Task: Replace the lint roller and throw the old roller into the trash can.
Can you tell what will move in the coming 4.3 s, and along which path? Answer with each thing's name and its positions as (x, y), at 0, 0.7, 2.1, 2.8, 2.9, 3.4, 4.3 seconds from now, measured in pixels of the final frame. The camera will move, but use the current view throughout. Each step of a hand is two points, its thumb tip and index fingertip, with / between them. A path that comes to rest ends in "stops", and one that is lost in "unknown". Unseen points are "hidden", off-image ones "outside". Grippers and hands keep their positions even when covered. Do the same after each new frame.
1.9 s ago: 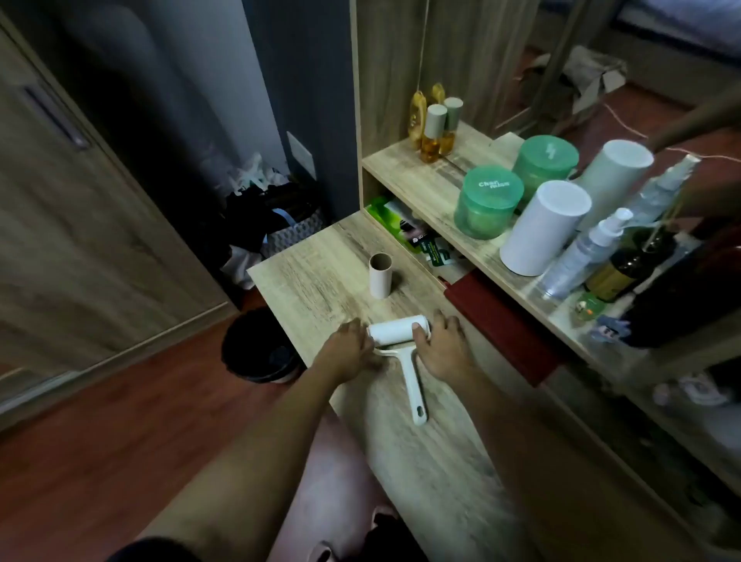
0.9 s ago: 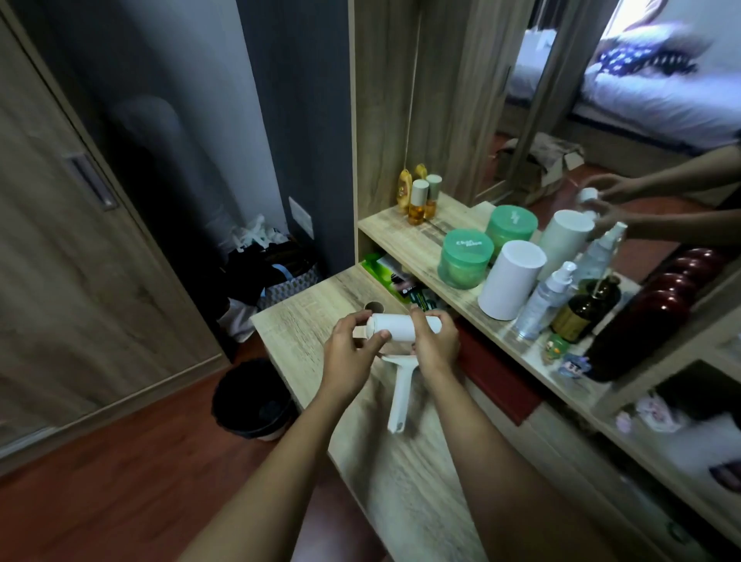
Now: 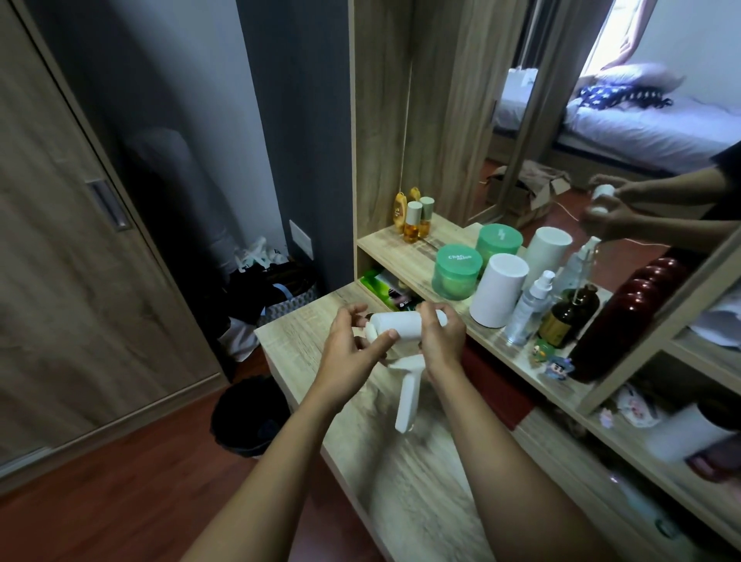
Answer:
white lint roller handle: (412, 372) (411, 381) (411, 364) (435, 448) (434, 449) (440, 455) (440, 455)
white lint roll: (403, 324) (391, 335) (362, 325) (384, 333) (385, 334) (380, 343) (343, 371)
round white end cap: (445, 319) (429, 326) (383, 302) (409, 318) (409, 320) (404, 331) (392, 380)
round white end cap: (370, 328) (358, 339) hidden hidden hidden hidden hidden
left hand: (392, 331)/(372, 307) (370, 334)/(370, 323) (357, 328)/(358, 317) (381, 337)/(380, 326) (383, 339)/(382, 327) (377, 348)/(377, 337) (341, 377)/(338, 366)
right hand: (421, 302)/(419, 310) (406, 313)/(407, 318) (413, 307)/(404, 285) (456, 411)/(454, 409) (460, 414)/(458, 414) (433, 356)/(424, 349) (389, 389)/(383, 362)

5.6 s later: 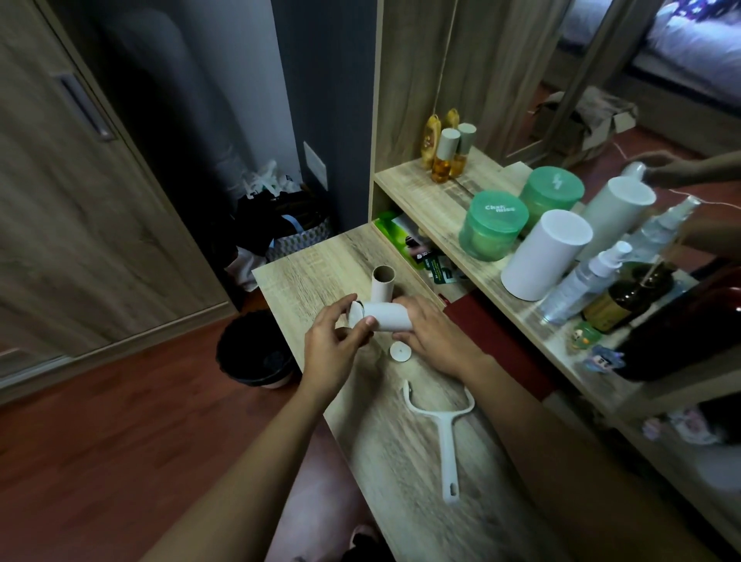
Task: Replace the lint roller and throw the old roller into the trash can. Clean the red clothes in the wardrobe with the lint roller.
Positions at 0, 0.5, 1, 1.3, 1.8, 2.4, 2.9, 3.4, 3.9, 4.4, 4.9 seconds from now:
white lint roll: (387, 316) (414, 313) (426, 314) (360, 295) (246, 324) (269, 357) stops
round white end cap: (355, 313) (362, 343) (369, 363) stops
left hand: (370, 319)/(356, 294) (381, 352)/(367, 333) (374, 375)/(361, 333) (299, 327)/(291, 299) (191, 307)/(191, 298) (224, 342)/(216, 337) (219, 337)/(211, 332) (172, 287)/(174, 282) (196, 299)/(201, 289) (356, 360)/(354, 350) (374, 381)/(373, 370)
right hand: (392, 334)/(395, 301) (413, 331)/(424, 307) (418, 328)/(425, 307) (337, 306)/(348, 293) (209, 318)/(224, 306) (249, 355)/(263, 344) (245, 351)/(262, 340) (200, 297)/(219, 283) (239, 335)/(262, 318) (385, 338)/(403, 319) (369, 295)/(384, 280)

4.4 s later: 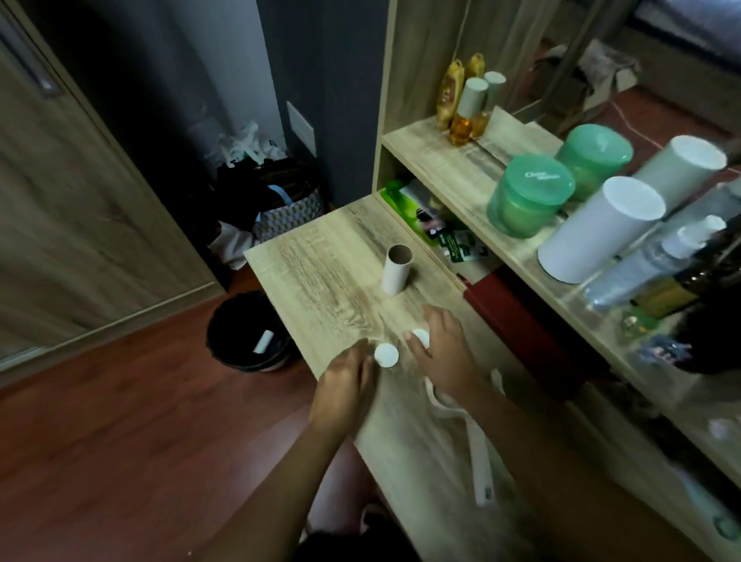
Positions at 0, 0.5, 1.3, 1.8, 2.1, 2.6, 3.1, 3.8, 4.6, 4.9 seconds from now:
white lint roll: (397, 269) (392, 267) (433, 309) (438, 319) (427, 317) (394, 302) (390, 297) (384, 296) (397, 301) (411, 304)
round white end cap: (420, 338) (420, 338) (420, 338) (420, 338) (420, 338) (417, 342) (418, 325) (427, 298) (439, 299) (429, 305)
round white end cap: (386, 355) (384, 355) (410, 295) (411, 304) (400, 301) (355, 290) (350, 284) (342, 295) (361, 304) hidden
left hand: (374, 358)/(368, 344) (390, 376)/(388, 363) (419, 313)/(415, 301) (416, 328)/(418, 315) (411, 320)/(407, 313) (361, 296)/(359, 292) (355, 291)/(354, 288) (341, 297)/(343, 306) (359, 300)/(363, 305) (388, 283)/(402, 295)
right hand: (404, 331)/(421, 306) (381, 280)/(396, 261) (419, 328)/(421, 276) (423, 338)/(425, 288) (417, 334)/(419, 285) (413, 360)/(416, 326) (421, 328)/(413, 314) (428, 312)/(431, 276) (439, 297)/(444, 287) (435, 299)/(439, 292)

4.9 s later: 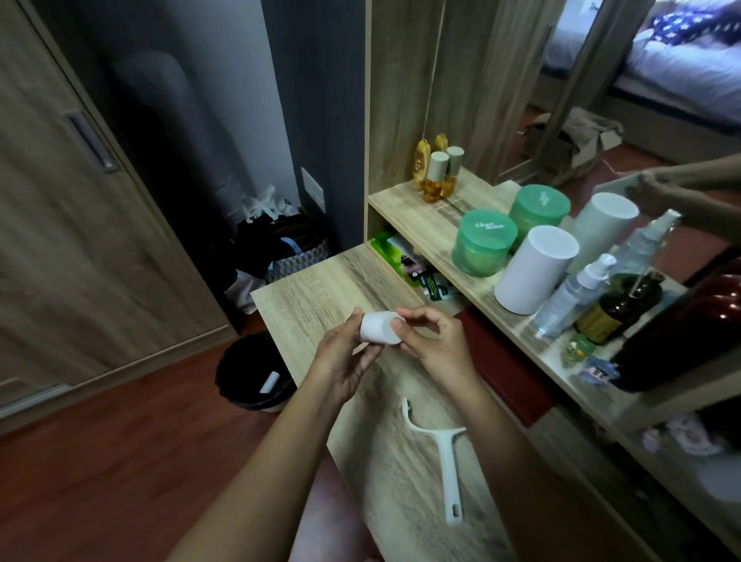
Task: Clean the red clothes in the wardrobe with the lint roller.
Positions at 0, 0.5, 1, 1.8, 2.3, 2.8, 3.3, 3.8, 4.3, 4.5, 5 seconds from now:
white lint roller handle: (445, 440) (445, 440) (430, 422) (428, 375) (431, 372) (413, 374) (419, 378) (424, 386) (427, 392) (432, 391) (423, 388)
white lint roll: (380, 328) (377, 332) (375, 334) (380, 358) (385, 360) (376, 342) (387, 342) (392, 350) (397, 352) (402, 346) (407, 337)
round white end cap: (394, 328) (388, 328) (386, 335) (383, 395) (383, 397) hidden hidden hidden (380, 392) (380, 384) (379, 365)
round white end cap: hidden hidden hidden (377, 321) (386, 321) (377, 314) (390, 313) (397, 322) (410, 327) (419, 323) (431, 322)
left hand: (360, 310)/(372, 321) (368, 320)/(371, 331) (364, 317)/(367, 325) (382, 343)/(382, 323) (395, 346)/(393, 320) (392, 354)/(383, 313) (405, 358)/(392, 312) (409, 373)/(404, 320) (412, 349)/(405, 312) (415, 341)/(410, 324) (421, 334)/(422, 312)
right hand: (393, 321)/(396, 315) (448, 356)/(462, 356) (432, 397)/(436, 409) (417, 352)/(417, 350) (415, 353)/(424, 357) (409, 343)/(417, 355) (424, 322)/(416, 329) (429, 337)/(424, 365) (437, 356)/(422, 377) (434, 357)/(422, 362) (436, 364)/(411, 390)

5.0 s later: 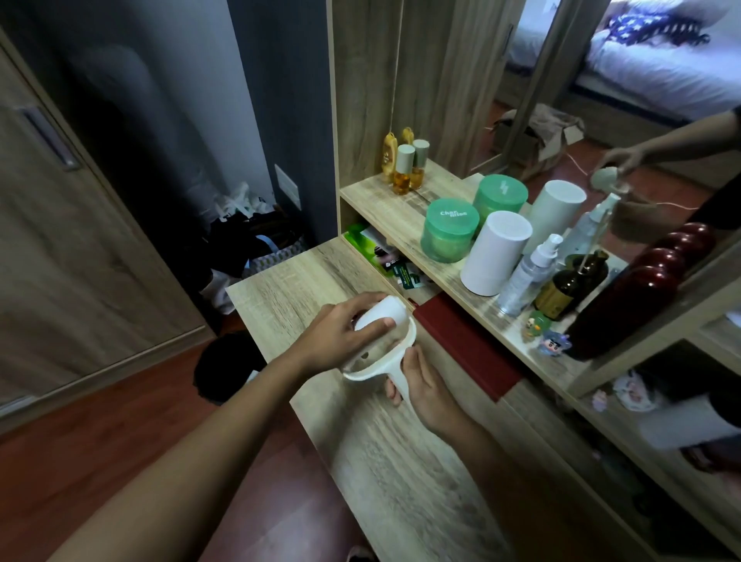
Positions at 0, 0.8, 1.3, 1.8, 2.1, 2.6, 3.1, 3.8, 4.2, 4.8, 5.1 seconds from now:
white lint roller handle: (393, 365) (394, 346) (280, 325) (51, 249) (54, 201) (94, 130) (68, 122) outside outside outside outside
white lint roll: (377, 320) (383, 303) (265, 286) (29, 210) (34, 167) (81, 105) (54, 97) outside outside outside outside
round white end cap: (351, 346) (349, 316) (226, 304) outside outside (53, 114) (25, 106) outside outside outside outside
round white end cap: (399, 305) (415, 291) (300, 269) (67, 193) (67, 153) (105, 93) (78, 86) outside outside outside outside
wooden sliding wardrobe door: (58, 255) (58, 255) (58, 255) (58, 255) (58, 255) outside outside outside outside outside outside
left hand: (390, 315)/(391, 296) (376, 309)/(360, 266) (209, 266)/(204, 248) outside outside (48, 161)/(43, 168) (30, 163)/(21, 169) outside outside outside outside
right hand: (405, 343)/(383, 370) (404, 343)/(381, 369) (280, 317)/(264, 343) (57, 242)/(45, 271) (57, 189)/(48, 219) (82, 135)/(85, 141) (58, 130)/(53, 129) outside outside outside outside

